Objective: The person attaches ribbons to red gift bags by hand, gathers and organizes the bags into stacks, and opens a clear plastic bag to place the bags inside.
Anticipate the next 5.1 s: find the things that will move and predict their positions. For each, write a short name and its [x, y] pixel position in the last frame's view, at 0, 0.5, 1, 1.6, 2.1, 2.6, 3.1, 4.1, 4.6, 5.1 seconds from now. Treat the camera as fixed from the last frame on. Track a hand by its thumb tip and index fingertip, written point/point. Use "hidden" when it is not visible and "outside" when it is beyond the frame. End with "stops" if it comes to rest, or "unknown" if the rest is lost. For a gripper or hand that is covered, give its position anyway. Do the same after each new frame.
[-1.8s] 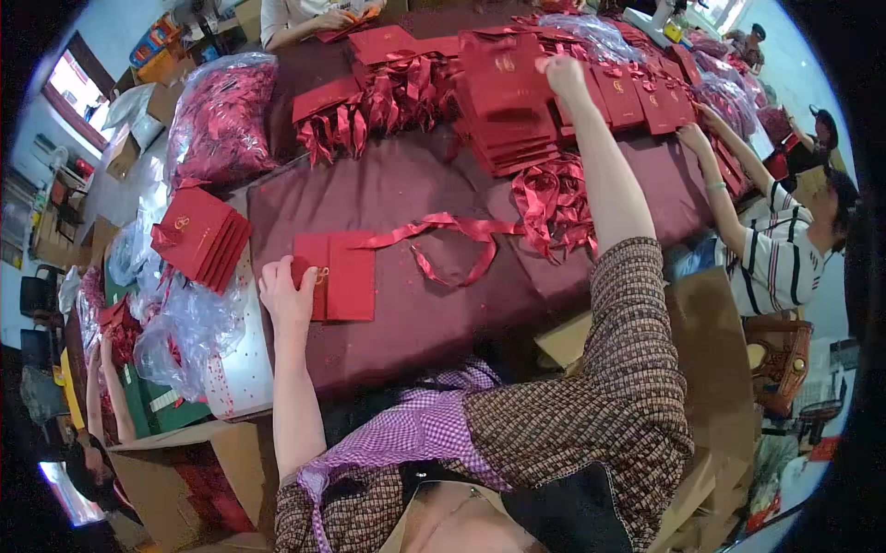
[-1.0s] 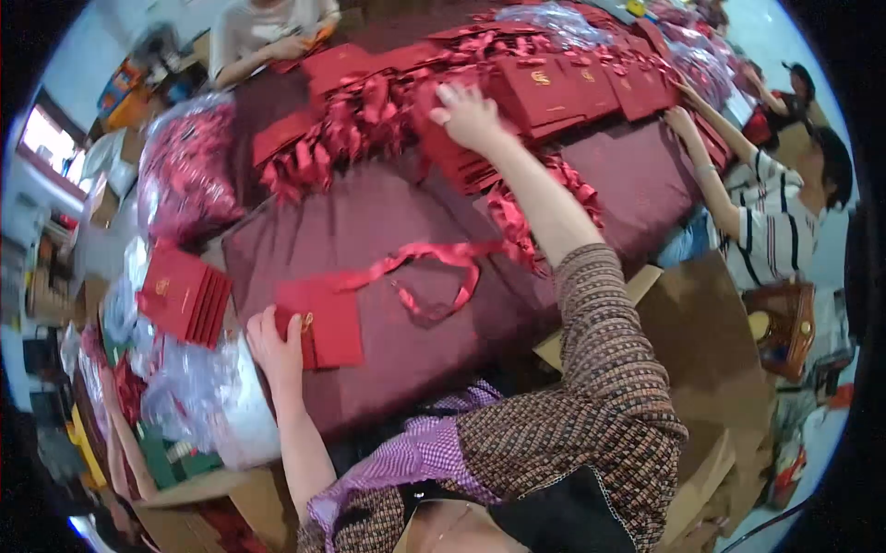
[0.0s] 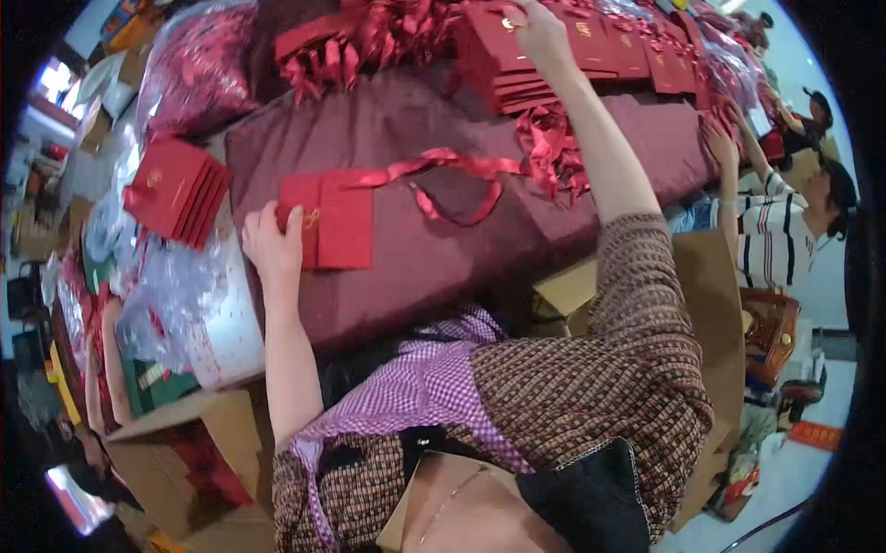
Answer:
red gift bag with gold logo: [327, 221] [332, 232] [330, 247] [315, 271] [315, 276] [323, 282] [331, 283] [346, 276] [335, 263] [323, 246]
red satin ribbon: [422, 162] [477, 161] [447, 164] [422, 196] [422, 198] hidden hidden [376, 210] [377, 204] [364, 188]
left hand: [296, 210]/[274, 203] [288, 219]/[277, 221] [284, 239]/[280, 227] [278, 258]/[273, 242] [286, 260]/[279, 243] [293, 266]/[286, 246] [294, 266]/[293, 248] [240, 270]/[232, 260] [281, 272]/[277, 275] [275, 262]/[278, 262]
right hand: [516, 6]/[514, 14] [375, 183]/[370, 169] [344, 178]/[338, 172] [309, 243]/[303, 225] [309, 247]/[310, 239] [314, 250]/[314, 241] [323, 249]/[326, 238] [343, 207]/[327, 211] [410, 208]/[398, 187] [416, 189]/[394, 184]

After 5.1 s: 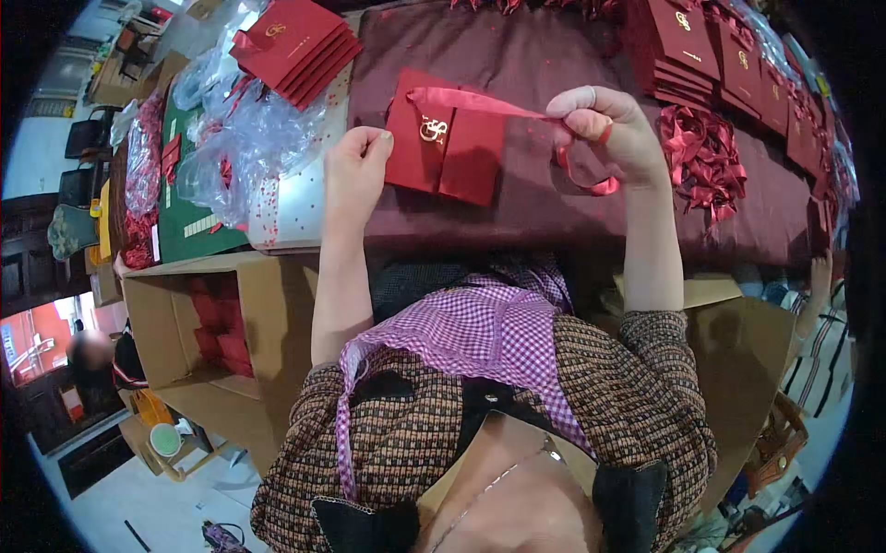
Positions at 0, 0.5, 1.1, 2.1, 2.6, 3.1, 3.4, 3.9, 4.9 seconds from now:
red gift bag with gold logo: [443, 141] [447, 129] [442, 126] [452, 119] [484, 173] [477, 221] [480, 219] [456, 156] [457, 166]
red satin ribbon: [498, 106] [460, 99] [459, 92] [461, 88] [481, 173] [434, 154] [451, 110] [395, 211] [408, 215]
red satin ribbon: [595, 187] [595, 187] [595, 187] [595, 187] [595, 187] [595, 187] [595, 187] [585, 178] [563, 128]
left hand: [387, 137]/[388, 140] [402, 152]/[405, 132] [418, 159]/[415, 135] [422, 161]/[429, 140] [441, 172]/[445, 160] [381, 118]/[404, 122] [453, 167]/[461, 135] [404, 135]/[407, 124] [415, 138]/[414, 116]
right hand: [570, 117]/[549, 104] [481, 164]/[477, 149] [449, 158]/[456, 151] [459, 153]/[471, 147] [481, 153]/[461, 132] [510, 179]/[503, 172] [498, 145]/[491, 140] [563, 130]/[578, 127] [446, 125]/[451, 112]

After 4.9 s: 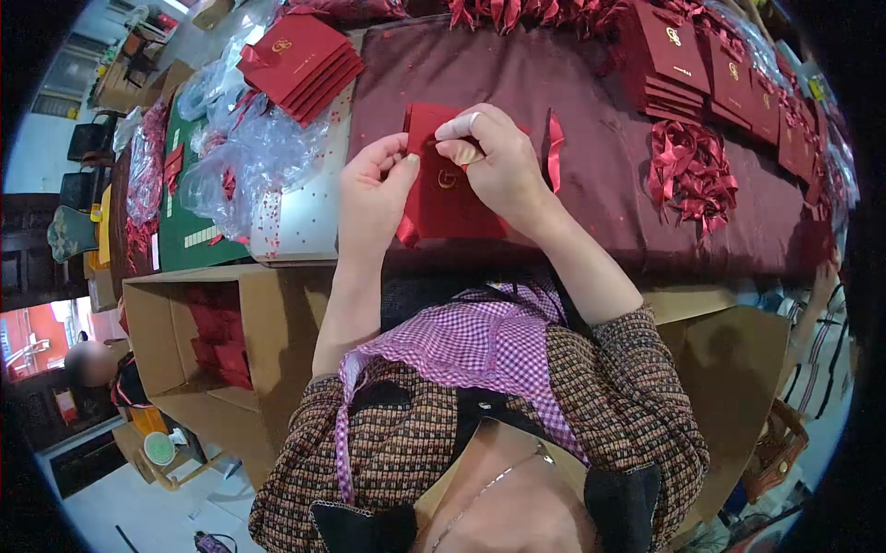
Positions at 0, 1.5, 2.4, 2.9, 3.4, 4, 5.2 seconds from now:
red gift bag with gold logo: [454, 182] [477, 194] [494, 201] [504, 187] [502, 176] [505, 175] [503, 149]
red satin ribbon: [407, 229] [446, 230] [447, 214] [422, 154] hidden hidden hidden
red satin ribbon: [554, 145] [563, 134] [449, 142] [480, 118] [497, 119] [501, 131] [487, 118]
left hand: [415, 155]/[414, 135] [440, 166]/[444, 153] [349, 140]/[346, 113] [406, 147]/[418, 147] [445, 158]/[435, 145] [455, 163]/[447, 152] [457, 174]/[461, 157]
right hand: [445, 143]/[449, 132] [473, 171]/[480, 156] [525, 141]/[511, 133] [513, 120]/[503, 111] [581, 199]/[548, 185] [572, 218]/[576, 206] [485, 171]/[491, 163]

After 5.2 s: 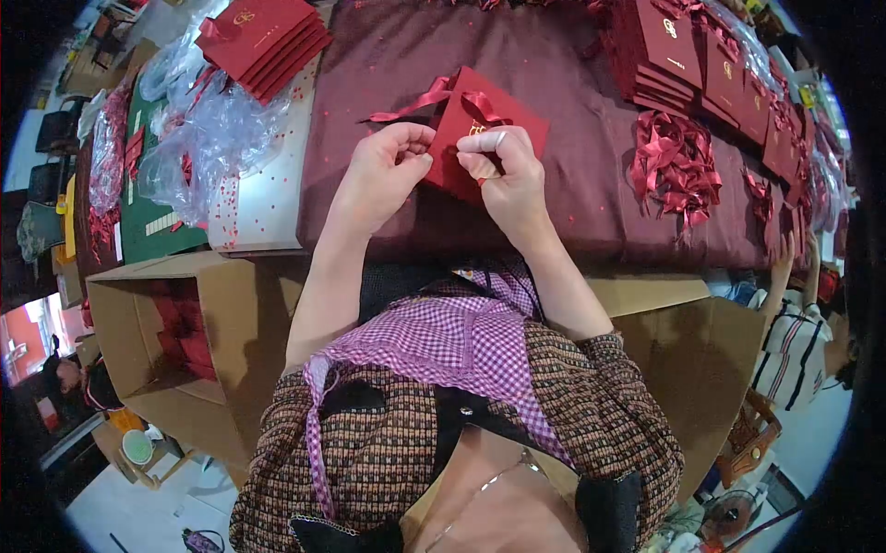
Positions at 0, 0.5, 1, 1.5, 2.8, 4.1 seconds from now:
red gift bag with gold logo: [482, 131] [503, 117] [505, 110] [506, 114] [517, 237] [676, 26]
red satin ribbon: [471, 100] [483, 96] [480, 83] [483, 89] [469, 166] [677, 2]
left hand: [430, 158]/[435, 139] [432, 156]/[440, 138] [436, 150]/[440, 133] [435, 153]/[445, 136] [362, 148]/[368, 126] [340, 163]/[345, 144]
right hand: [462, 156]/[469, 148] [468, 158]/[467, 155] [469, 150]/[474, 134] [470, 157]/[477, 149] [503, 187]/[505, 186] [684, 67]/[676, 40]

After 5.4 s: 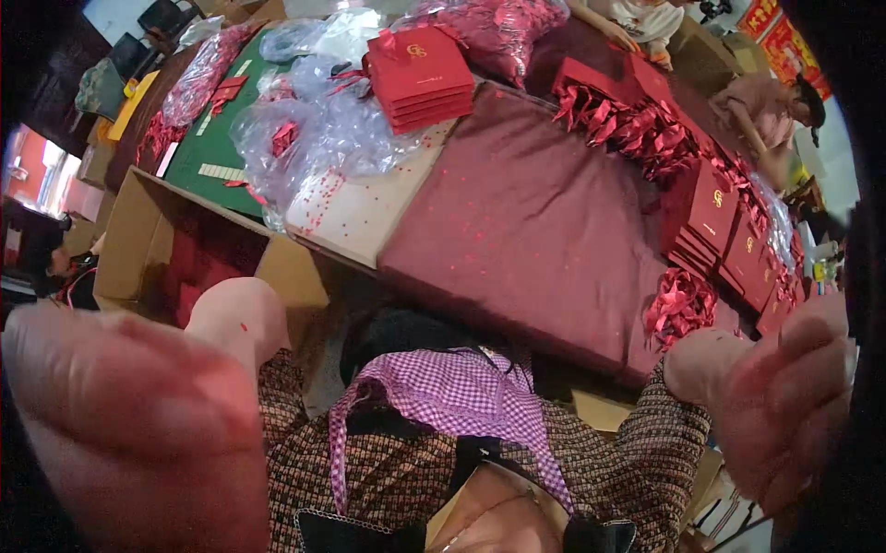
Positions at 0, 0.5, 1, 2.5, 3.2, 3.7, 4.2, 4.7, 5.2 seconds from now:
red gift bag with gold logo: [712, 205] [712, 205] [712, 205] [712, 205] [712, 205] [712, 205] [719, 212] [695, 196] [692, 195]
red satin ribbon: hidden hidden hidden [797, 241] hidden hidden [731, 190] [714, 183] [710, 186]
stack of red gift bags with ribbon handles: [692, 224] [692, 224] [692, 224] [692, 224] [692, 224] [692, 224] [716, 241] [688, 220] [687, 220]
dark-framed eyeglasses: hidden [472, 175] [366, 174] [337, 129] stops
left hand: outside/[147, 493] [207, 214]/[205, 156] [320, 207]/[316, 188] [120, 49]/outside unknown
right hand: [765, 478]/[770, 436] [695, 264]/[692, 144] [406, 170]/[401, 161] [769, 471]/[779, 452] outside unknown

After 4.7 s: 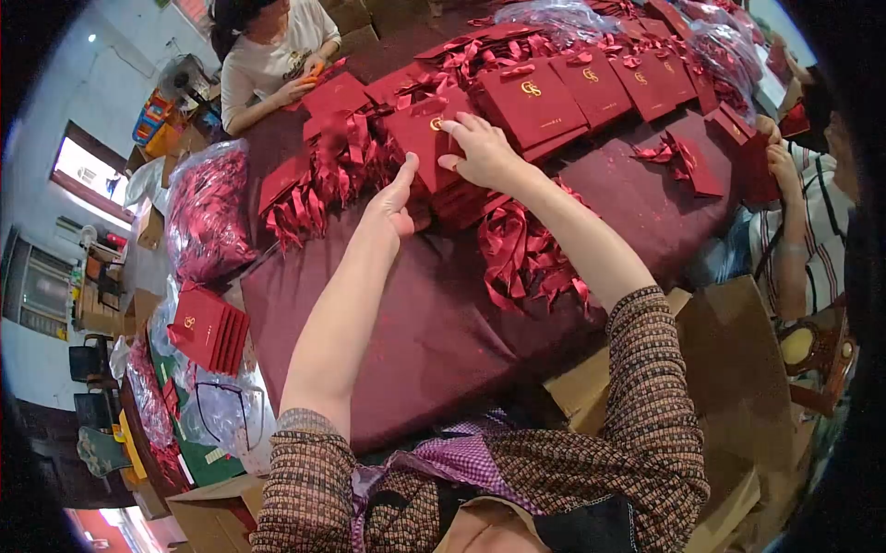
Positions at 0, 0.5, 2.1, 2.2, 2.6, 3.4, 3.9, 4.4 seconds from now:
stack of red gift bags with ribbon handles: [446, 169] [446, 169] [329, 304] [330, 307] [335, 300] [321, 306] [312, 309] [313, 302]
left hand: [416, 150]/[434, 168] [441, 154]/[444, 156] [314, 371]/[299, 336] [314, 371]/[300, 335] [314, 344]/[294, 322] [260, 368]/[252, 357] [250, 317]/[254, 304] [217, 329]/[235, 303]
right hand: [445, 159]/[445, 121] [447, 165]/[444, 129] [351, 331]/[325, 275] [338, 337]/[323, 272] [343, 329]/[334, 295] [304, 317]/[279, 285] stops

